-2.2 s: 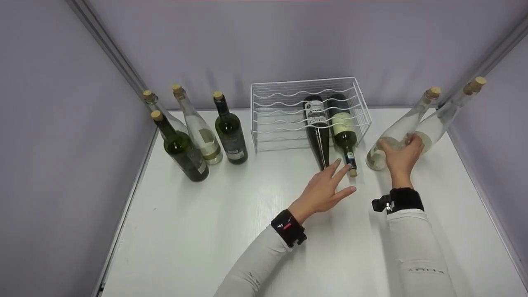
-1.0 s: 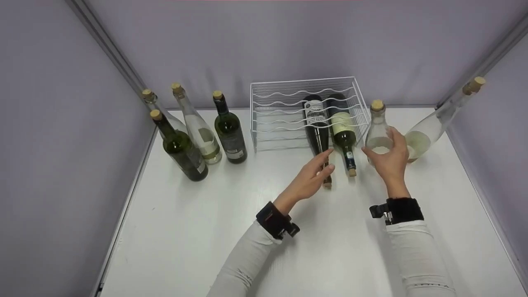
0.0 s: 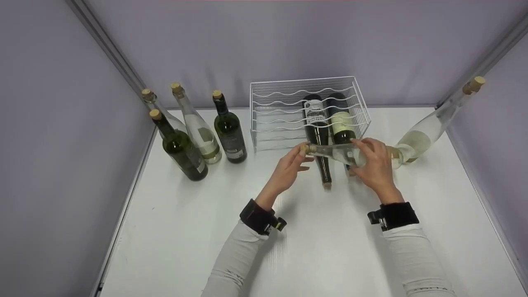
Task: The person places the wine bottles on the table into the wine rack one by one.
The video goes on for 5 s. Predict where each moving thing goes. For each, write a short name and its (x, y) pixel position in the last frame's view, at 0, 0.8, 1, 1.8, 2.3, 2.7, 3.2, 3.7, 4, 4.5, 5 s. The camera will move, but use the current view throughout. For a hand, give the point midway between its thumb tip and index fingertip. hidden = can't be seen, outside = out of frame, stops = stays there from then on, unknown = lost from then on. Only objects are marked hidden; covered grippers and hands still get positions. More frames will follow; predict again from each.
clear wine bottle with yellow-green label: (353, 154) (352, 163) (350, 165) (347, 165) (338, 165) (320, 162) (302, 161) (289, 162) (283, 160) (277, 154) (279, 147)
left hand: (306, 146) (314, 168) (315, 171) (311, 175) (301, 176) (284, 177) (268, 181) (259, 184) (256, 184) (257, 180) (264, 176)
right hand: (351, 153) (341, 163) (338, 165) (333, 168) (329, 168) (332, 166) (327, 170) (321, 173) (318, 175) (316, 175) (310, 177)

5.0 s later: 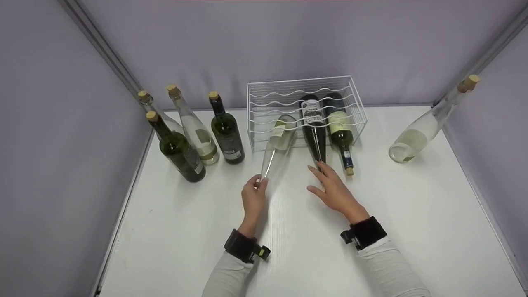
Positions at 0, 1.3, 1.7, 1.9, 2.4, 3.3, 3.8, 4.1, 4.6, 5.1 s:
clear wine bottle with yellow-green label: (276, 147) (282, 136) (286, 136) (286, 137) stops
left hand: (262, 177) (276, 163) (281, 161) (282, 161) (285, 161) (287, 161) (287, 162) (288, 162) (291, 162) (293, 162)

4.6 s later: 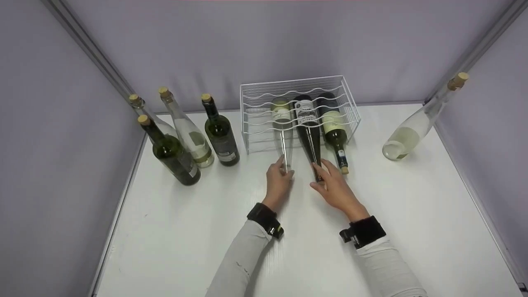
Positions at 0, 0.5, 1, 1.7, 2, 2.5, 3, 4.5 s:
left hand: (286, 163) (288, 163) (287, 164) (289, 171) (296, 174) (306, 177) (319, 177) (329, 176)
right hand: (312, 173) (312, 174) (317, 173) (334, 169) (346, 166) (373, 161) (400, 153) (422, 121)

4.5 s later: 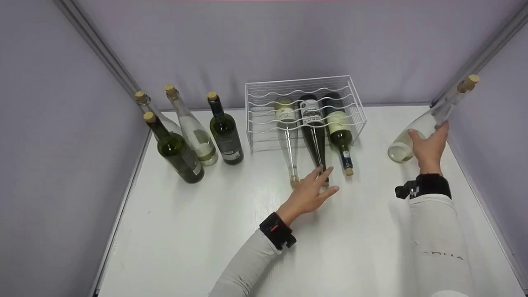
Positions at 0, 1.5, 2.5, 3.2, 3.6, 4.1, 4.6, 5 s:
clear wine bottle with white and gold label: (425, 125) (394, 138) (351, 162) (350, 167) (347, 166) (337, 164) (319, 162) (303, 162)
left hand: (334, 177) (323, 163) (307, 156) (316, 176) (313, 182) (302, 183) (285, 185) (269, 188)
right hand: (429, 123) (389, 135) (345, 161) (337, 169) (334, 170) (332, 167) (333, 168) (324, 172)

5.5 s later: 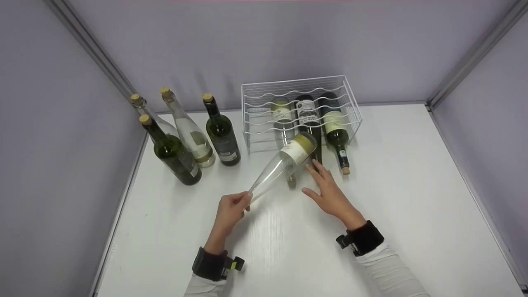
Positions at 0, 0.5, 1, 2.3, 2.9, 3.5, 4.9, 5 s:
clear wine bottle with white and gold label: (281, 164) (265, 164) (256, 163) (258, 158) (259, 149) (259, 142) (259, 136) (259, 136)
left hand: (251, 195) (236, 199) (234, 199) (253, 191) (259, 180) (261, 171) (260, 162) (260, 162)
right hand: (304, 177) (302, 179) (301, 181) (291, 189) stops

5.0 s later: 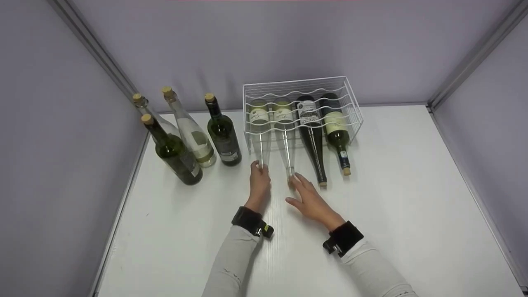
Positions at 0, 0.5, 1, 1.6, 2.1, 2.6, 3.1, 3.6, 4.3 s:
left hand: (261, 163) (261, 163) (260, 164) (256, 168) (234, 163) (218, 151) (217, 139) stops
right hand: (287, 188) (287, 187) (287, 188) (287, 187) (281, 183) (268, 177) (262, 170) stops

